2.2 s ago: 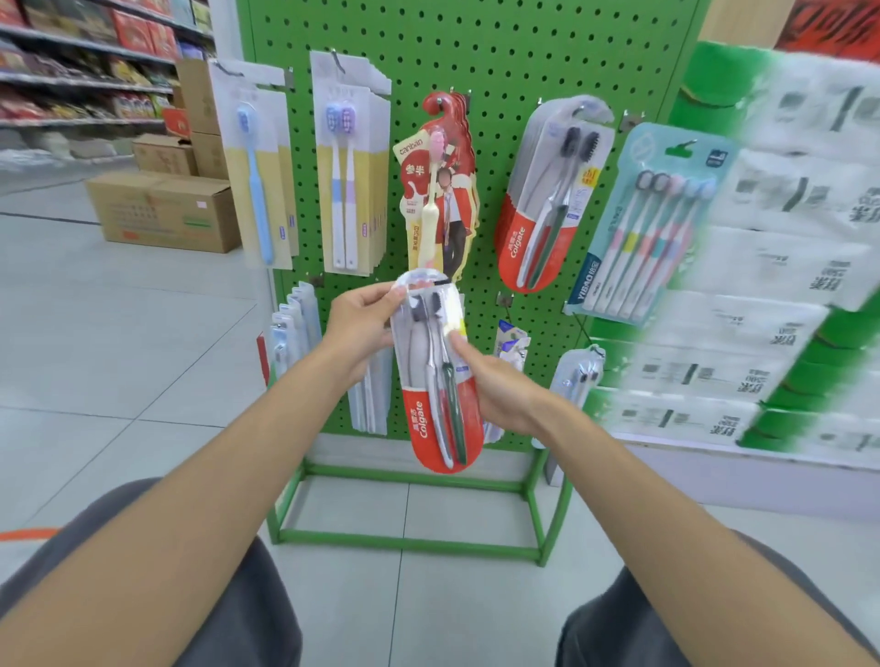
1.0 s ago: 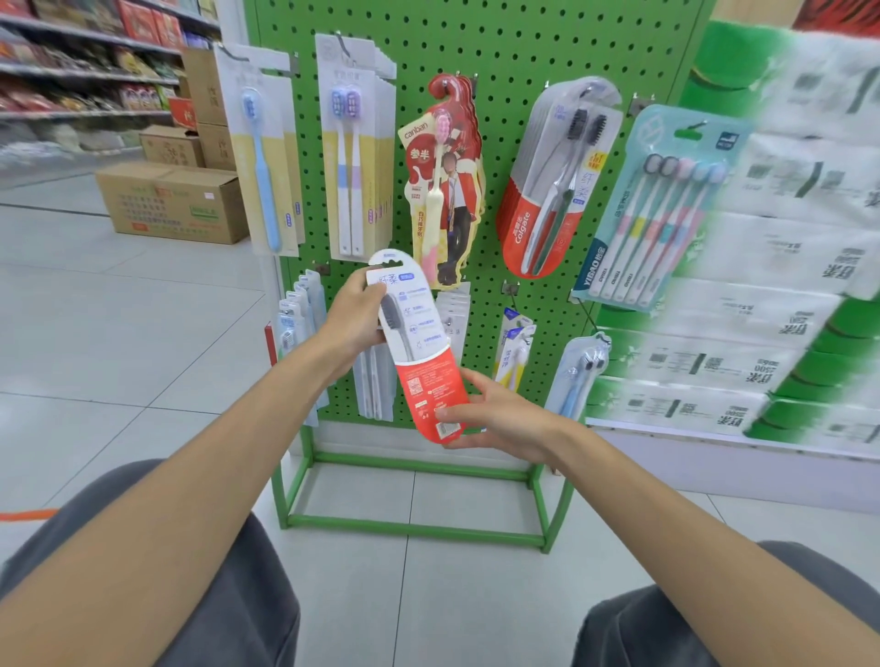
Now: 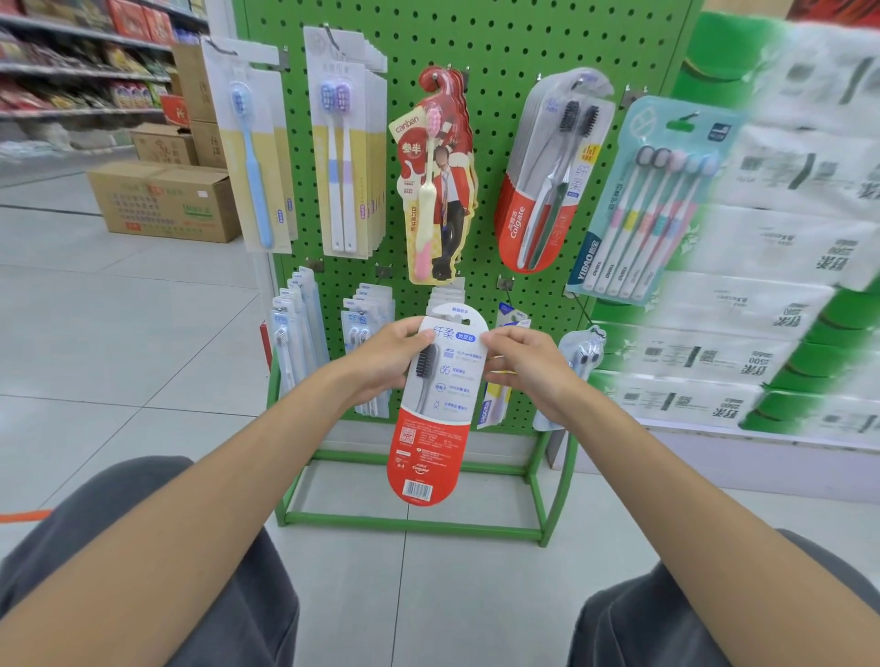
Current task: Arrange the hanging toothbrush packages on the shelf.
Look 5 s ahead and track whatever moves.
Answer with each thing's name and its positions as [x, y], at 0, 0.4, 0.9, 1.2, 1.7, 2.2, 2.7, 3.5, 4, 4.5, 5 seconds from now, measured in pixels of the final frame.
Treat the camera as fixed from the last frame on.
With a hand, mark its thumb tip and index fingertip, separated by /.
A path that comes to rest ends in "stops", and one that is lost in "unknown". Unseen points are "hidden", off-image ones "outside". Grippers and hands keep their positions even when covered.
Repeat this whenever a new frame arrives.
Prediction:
red and white Colgate toothbrush twin pack: [437, 404] [443, 394] [466, 395] [468, 391] [462, 388] [491, 313] [486, 154] [497, 132] [500, 138] [509, 149] hidden
left hand: [433, 332]/[452, 332] [432, 330]/[434, 312] [443, 327]/[440, 315] [438, 324]/[446, 320] [447, 319]/[452, 318] [501, 255]/[486, 243] [508, 75]/[484, 72] [514, 86]/[498, 83] [517, 101]/[512, 87] [530, 100]/[533, 108] [530, 78]/[539, 85]
right hand: [482, 338]/[477, 348] [479, 349]/[485, 328] [464, 352]/[450, 343] [462, 360]/[450, 357] [473, 333]/[468, 325] [517, 243]/[529, 225] [612, 63]/[604, 33] [557, 82]/[544, 101] [557, 86]/[548, 103] [569, 88]/[561, 105] [584, 82]/[575, 97]

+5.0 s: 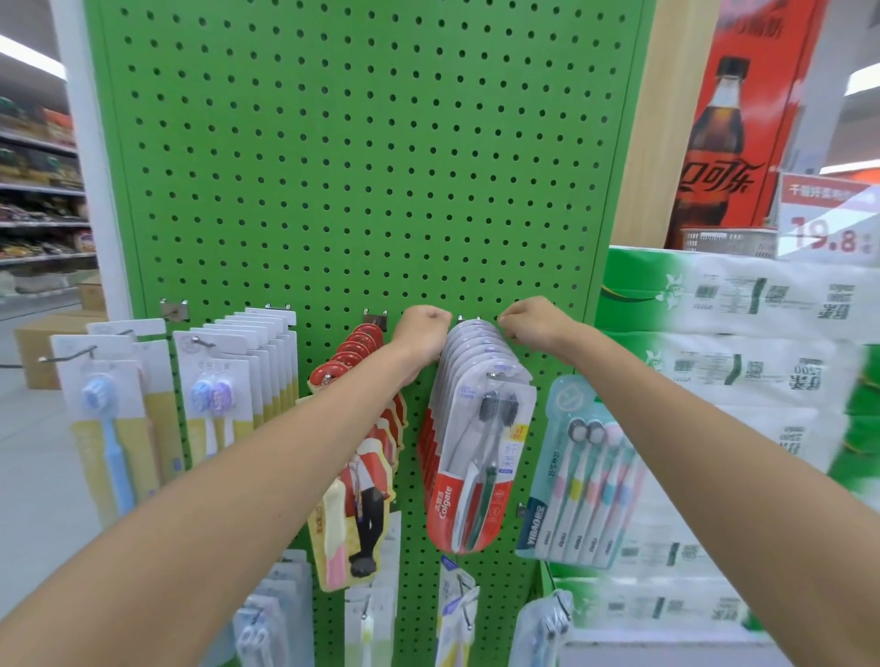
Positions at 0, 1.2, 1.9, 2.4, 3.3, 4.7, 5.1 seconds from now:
teal five-toothbrush pack: [582, 474] [614, 492] outside outside outside outside outside
left hand: [449, 324]/[460, 326] [597, 386]/[594, 368] [517, 589]/[512, 579] [408, 628]/[418, 642] [327, 602]/[348, 607] [374, 656]/outside outside
right hand: [506, 324]/[500, 331] [661, 391]/[647, 387] [567, 582]/[555, 589] [456, 642]/[465, 632] outside outside outside/[487, 666]

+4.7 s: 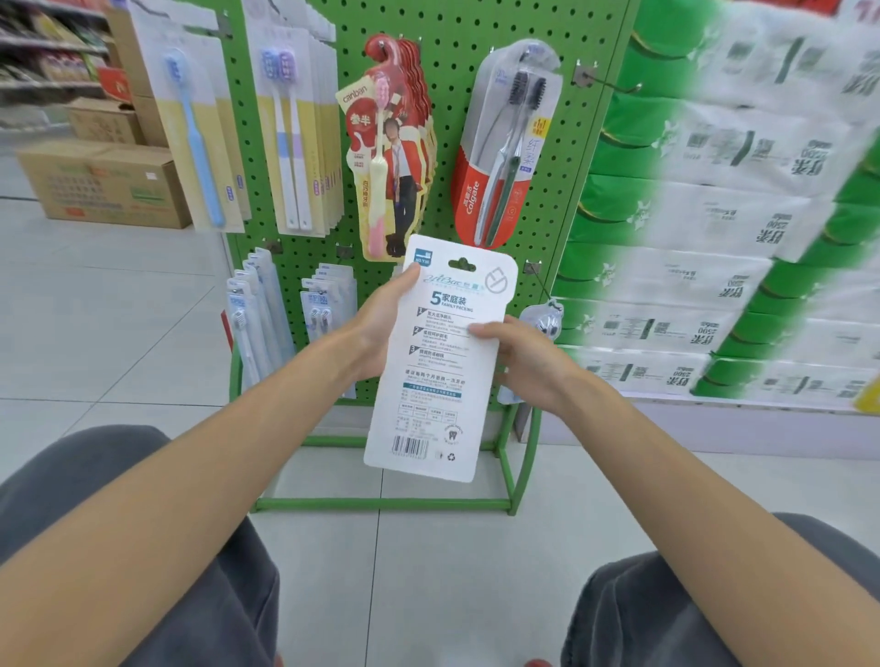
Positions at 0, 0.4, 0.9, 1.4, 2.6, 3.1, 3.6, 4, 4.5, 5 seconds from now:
teal five-toothbrush pack: [440, 359] [441, 374] [477, 346] [515, 332] [615, 181] [610, 174] [598, 172] [598, 172] hidden hidden
left hand: [421, 271]/[455, 297] [427, 283]/[462, 311] [442, 263]/[487, 298] [512, 322]/[492, 266] [585, 196]/[554, 149] [586, 196]/[565, 158] [503, 275]/[506, 279] [338, 349]/[344, 357] [214, 366]/[207, 347] [229, 355]/[241, 337]
right hand: [466, 336]/[463, 326] [515, 281]/[501, 292] [462, 332]/[469, 298] [555, 315]/[532, 307] [647, 152]/[660, 134] [637, 178]/[648, 153] [580, 266]/[571, 261] [415, 346]/[406, 349] [281, 343]/[281, 325] [254, 313]/[252, 318]

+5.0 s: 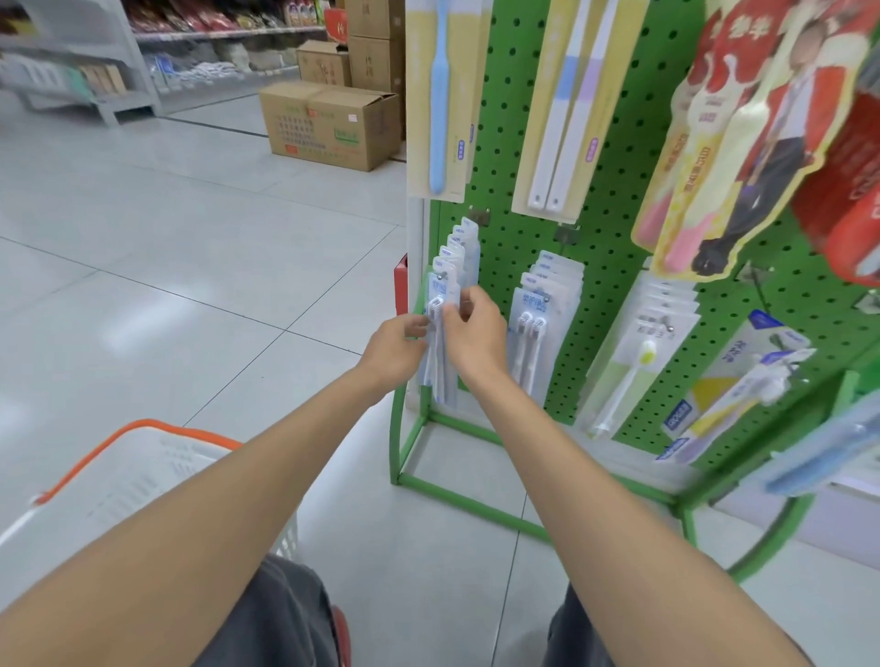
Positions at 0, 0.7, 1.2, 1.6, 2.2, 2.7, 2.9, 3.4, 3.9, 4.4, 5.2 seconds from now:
slim pale blue single toothbrush pack: [436, 337] [458, 408] [433, 359] [414, 379] [409, 369] [434, 413] [437, 413] [443, 396] [468, 347] [440, 324] [447, 330]
left hand: [416, 346]/[429, 323] [454, 382]/[457, 386] [407, 319]/[410, 315] [378, 313]/[381, 314] [390, 334]/[392, 306] [434, 358]/[456, 343] [438, 358]/[453, 343] [443, 377]/[436, 344] [434, 319]/[431, 307] [431, 299]/[427, 282] [434, 299]/[432, 281]
right hand: [453, 304]/[450, 310] [480, 330]/[481, 356] [439, 390]/[434, 415] [424, 458]/[416, 411] [410, 471]/[420, 412] [468, 324]/[480, 304] [479, 314]/[483, 316] [440, 326]/[474, 283] [474, 293]/[476, 317] [462, 283]/[461, 277] [459, 275]/[450, 279]

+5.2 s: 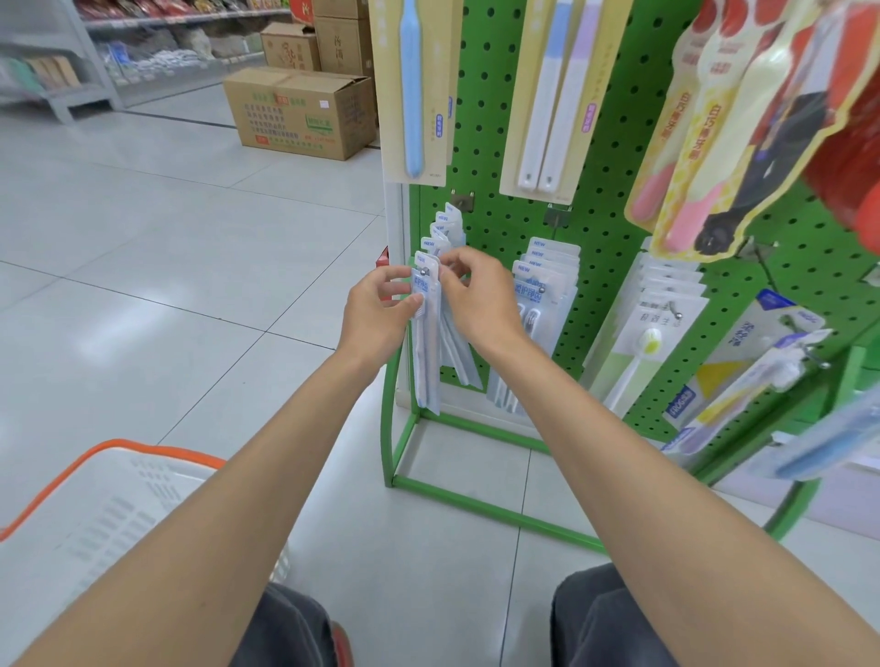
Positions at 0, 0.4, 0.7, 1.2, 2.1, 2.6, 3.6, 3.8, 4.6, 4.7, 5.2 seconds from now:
slim pale blue single toothbrush pack: [457, 333] [454, 320] [476, 350] [482, 374] [427, 319] [412, 315] [474, 359] [478, 337] [472, 345] [466, 343] [464, 319]
left hand: [418, 295]/[415, 274] [417, 292]/[412, 272] [426, 306]/[415, 302] [469, 348]/[470, 351] [383, 250]/[404, 272] [404, 266]/[395, 220] [477, 349]/[469, 337] [474, 366]/[478, 331] [416, 312]/[418, 264] [419, 306]/[414, 261] [413, 300]/[410, 261]
right hand: [444, 267]/[435, 271] [476, 260]/[461, 267] [498, 274]/[485, 285] [509, 276]/[518, 319] [430, 456]/[453, 460] [413, 455]/[450, 418] [484, 308]/[489, 284] [469, 313]/[478, 277] [487, 297]/[492, 312] [480, 296]/[485, 309] [482, 271]/[473, 288]

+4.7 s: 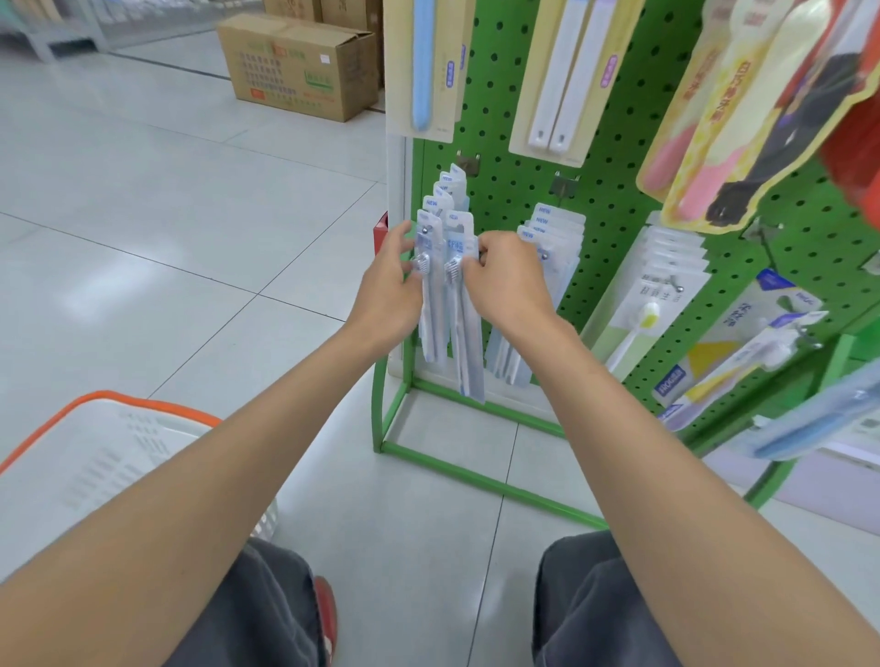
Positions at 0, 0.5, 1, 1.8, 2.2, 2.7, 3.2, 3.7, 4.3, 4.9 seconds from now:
slim pale blue single toothbrush pack: [465, 308] [463, 285] [450, 289] hidden hidden hidden hidden hidden hidden hidden
slim pale blue single toothbrush pack: hidden hidden hidden hidden [449, 269] [460, 273] [456, 313] [470, 340] [449, 308] [424, 298]
left hand: [418, 268]/[415, 222] [413, 262]/[412, 222] [415, 261]/[412, 223] [422, 250]/[416, 215] [426, 253]/[427, 219] [424, 253]/[419, 218] [435, 277]/[426, 239] [488, 300]/[491, 289] [431, 239]/[436, 233] [449, 235]/[411, 231]
right hand: [481, 262]/[486, 274] [485, 236]/[475, 253] [461, 241]/[455, 263] [471, 223]/[453, 217] [455, 200]/[449, 201] [484, 206]/[467, 199] [484, 229]/[471, 219] [501, 238]/[502, 244] [465, 327]/[477, 351] [463, 407]/[476, 404]

